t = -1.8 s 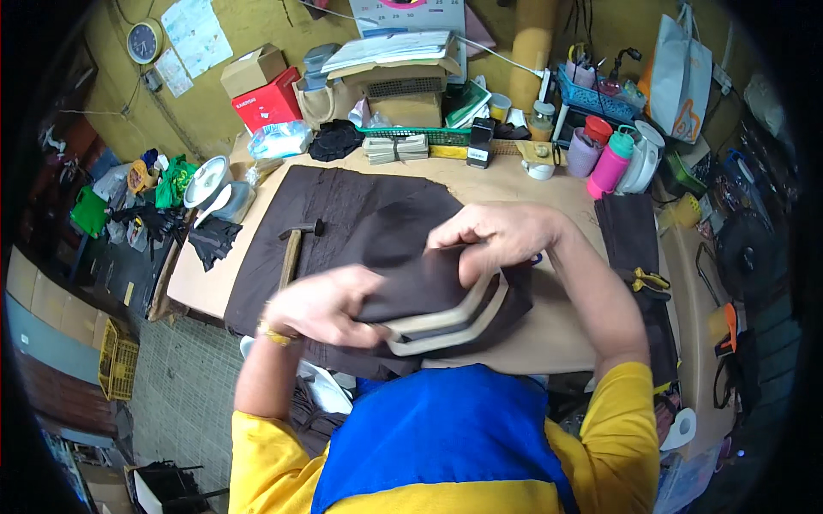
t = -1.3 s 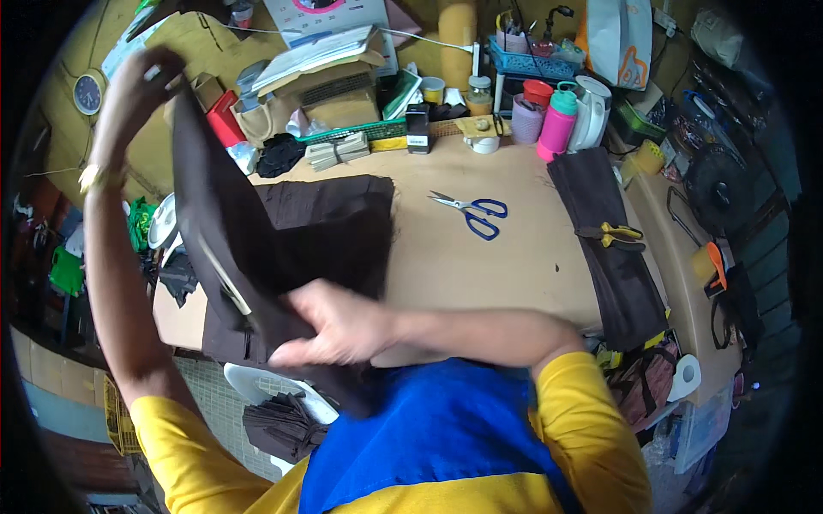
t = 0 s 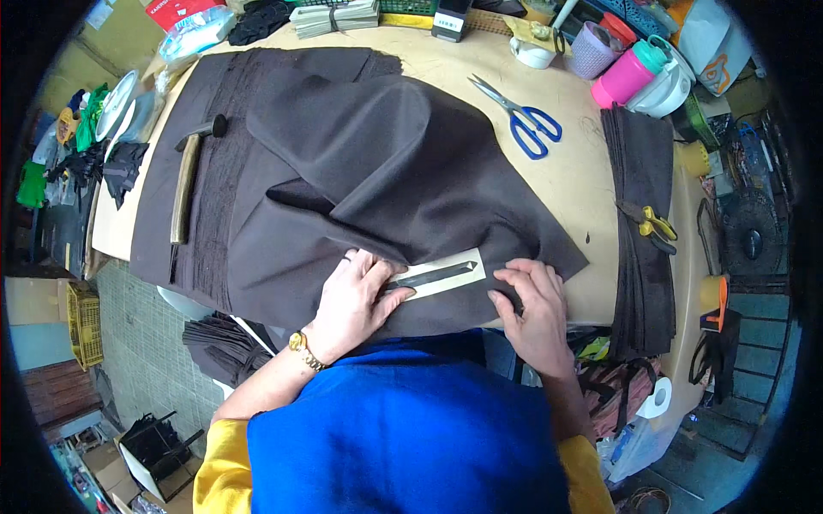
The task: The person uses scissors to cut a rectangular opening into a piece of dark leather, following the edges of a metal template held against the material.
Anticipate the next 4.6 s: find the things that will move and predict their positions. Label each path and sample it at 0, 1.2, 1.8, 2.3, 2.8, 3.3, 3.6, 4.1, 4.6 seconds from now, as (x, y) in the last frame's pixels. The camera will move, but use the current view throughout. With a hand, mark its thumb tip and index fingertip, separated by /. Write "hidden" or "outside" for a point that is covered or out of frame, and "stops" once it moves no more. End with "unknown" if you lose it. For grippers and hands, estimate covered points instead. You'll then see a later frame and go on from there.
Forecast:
dark brown fabric panel with a cream-backed slit: (392, 206) (398, 207) (400, 205) (401, 205) (401, 206) (405, 203) (406, 202) (411, 201) (403, 199)
left hand: (403, 298)/(400, 274) (432, 282)/(426, 269) (432, 282)/(431, 272) (433, 277)/(433, 273) (424, 291)/(451, 277) (443, 276)/(450, 261) (433, 279)/(435, 269) (434, 280)/(433, 260) (417, 291)/(414, 267)
right hand: (495, 296)/(503, 273) (467, 281)/(475, 265) (470, 276)/(475, 264) (468, 272)/(470, 264) (477, 281)/(472, 275) (470, 279)/(471, 256) (468, 282)/(469, 266) (460, 276)/(461, 259) (462, 280)/(457, 266)

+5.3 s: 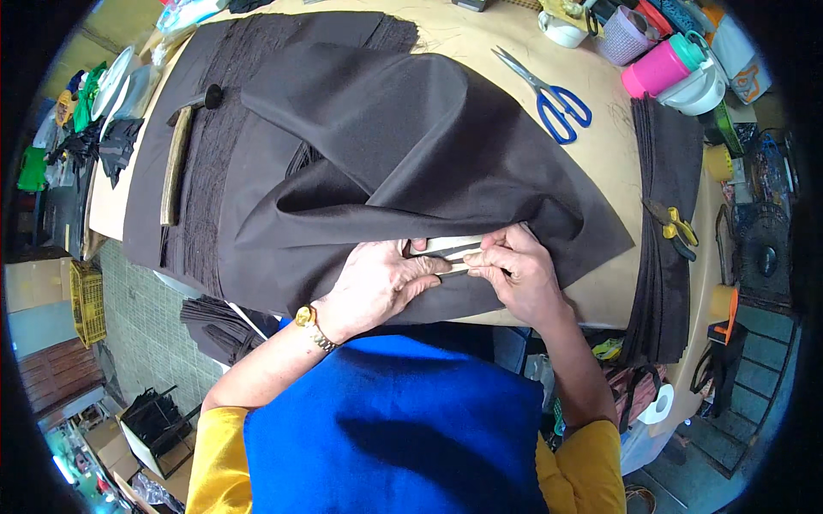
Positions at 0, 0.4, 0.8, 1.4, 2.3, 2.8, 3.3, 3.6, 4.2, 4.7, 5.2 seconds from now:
dark brown fabric panel with a cream-backed slit: (414, 180) (414, 178) (408, 179) (407, 182) (401, 192) stops
left hand: (435, 287)/(447, 259) (438, 284)/(430, 244) (418, 288)/(419, 257) (420, 285)/(422, 262) (412, 314)/(416, 290) (417, 314)/(425, 291) (417, 314)/(425, 293) (416, 309)/(421, 293) (419, 306)/(428, 285) (403, 311)/(431, 290) (398, 315)/(434, 288)
right hand: (475, 270)/(474, 261) (454, 274)/(454, 256) (452, 269)/(453, 258) (455, 268)/(454, 261) (444, 307)/(454, 289) (445, 304)/(455, 280) (445, 302)/(456, 290) (443, 301)/(449, 291) (446, 288)/(450, 284) (449, 281)/(455, 282) (448, 281)/(453, 285)

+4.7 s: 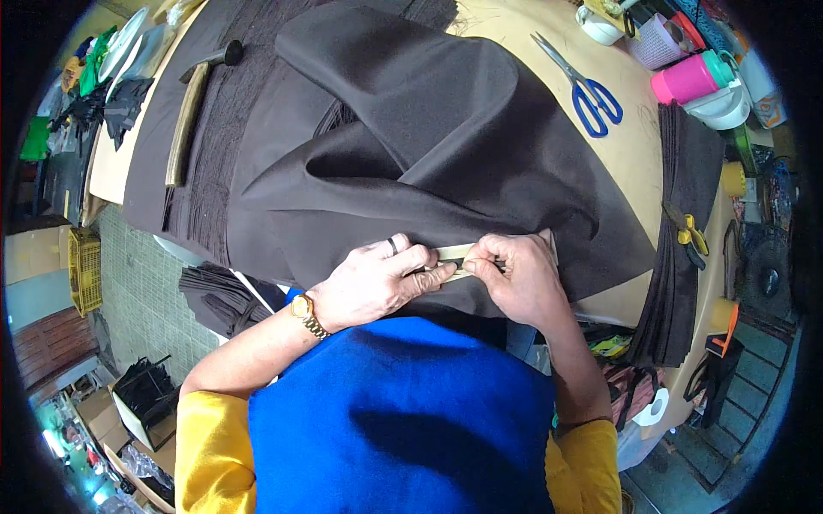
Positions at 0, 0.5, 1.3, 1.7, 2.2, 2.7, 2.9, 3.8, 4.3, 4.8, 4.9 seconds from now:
left hand: (423, 289)/(454, 269) (416, 293)/(458, 268) (449, 281)/(447, 272) (453, 272)/(445, 268) (435, 275)/(435, 265) (437, 285)/(446, 269) (438, 284)/(444, 267) (439, 283)/(444, 268) (449, 280)/(445, 268) (429, 284)/(437, 275) (428, 283)/(435, 275)
right hand: (473, 262)/(478, 264) (472, 262)/(476, 266) (473, 266)/(479, 266) (473, 265)/(478, 265) (472, 269)/(477, 263) (484, 284)/(485, 279) (486, 282)/(487, 275) (481, 268)/(483, 259) (471, 270)/(476, 268) (517, 272)/(524, 267) (515, 275)/(523, 267)

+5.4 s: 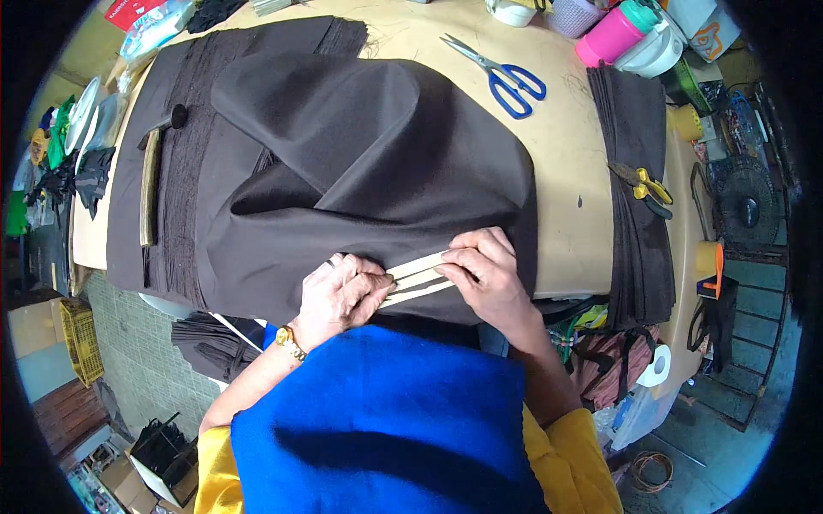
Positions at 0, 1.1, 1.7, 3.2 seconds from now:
right hand: (444, 267)/(450, 260) (444, 249)/(472, 235) (430, 268)/(442, 254) (413, 263)/(414, 254)

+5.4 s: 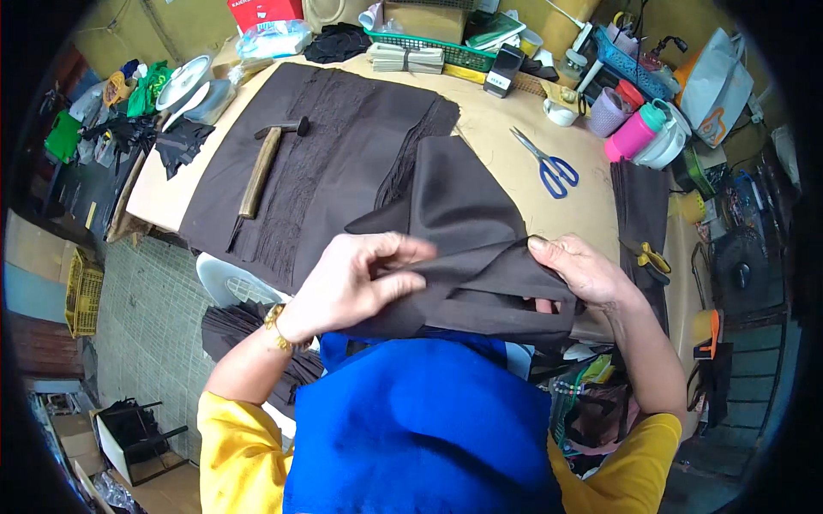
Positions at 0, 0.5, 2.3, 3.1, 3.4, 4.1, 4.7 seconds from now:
dark brown fabric panel with a cream-backed slit: (463, 251) (453, 251) (360, 113) (481, 42) (450, 201) (431, 201) (440, 227)
left hand: (424, 307)/(430, 231) (423, 284)/(427, 248) unknown
right hand: (534, 237)/(530, 291) (520, 237)/(525, 292) (419, 165)/(389, 43) (672, 146)/(671, 117) (579, 328)/(578, 310) (551, 235)/(558, 201) (493, 262)/(512, 214)

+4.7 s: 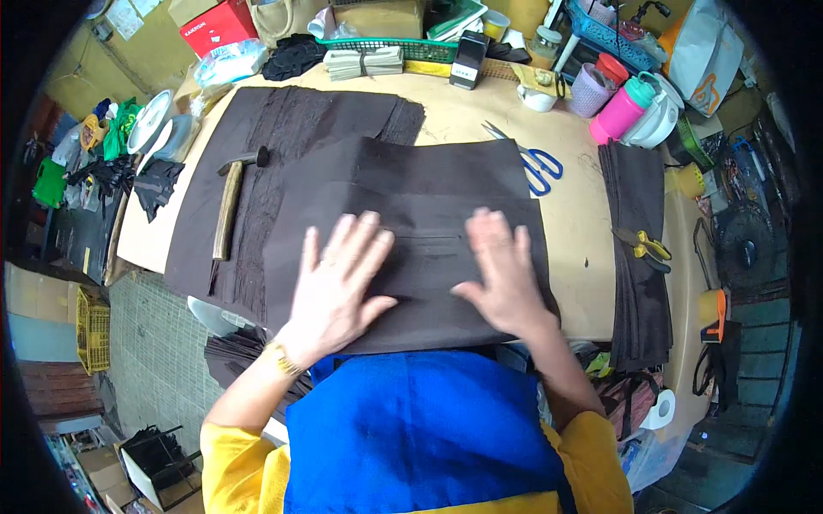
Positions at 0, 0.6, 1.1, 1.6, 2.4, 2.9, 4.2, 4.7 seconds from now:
dark brown fabric panel with a cream-backed slit: (409, 251) (425, 258) (417, 243) (412, 235) (443, 208) (420, 152) (450, 225) (446, 231)
left hand: (370, 294)/(361, 227) (403, 231)/(399, 197) (384, 225)/(379, 218) (354, 168)/(345, 156) (378, 154)/(366, 136) (257, 98)/(255, 84) (302, 172)/(293, 83) (307, 178)/(287, 82)
right hand: (471, 278)/(487, 225) (479, 214)/(485, 195) (466, 240)/(450, 186) (483, 180)/(485, 160) (541, 150)/(548, 140) (625, 135)/(627, 132) (664, 236)/(670, 227) (665, 233)/(672, 190)

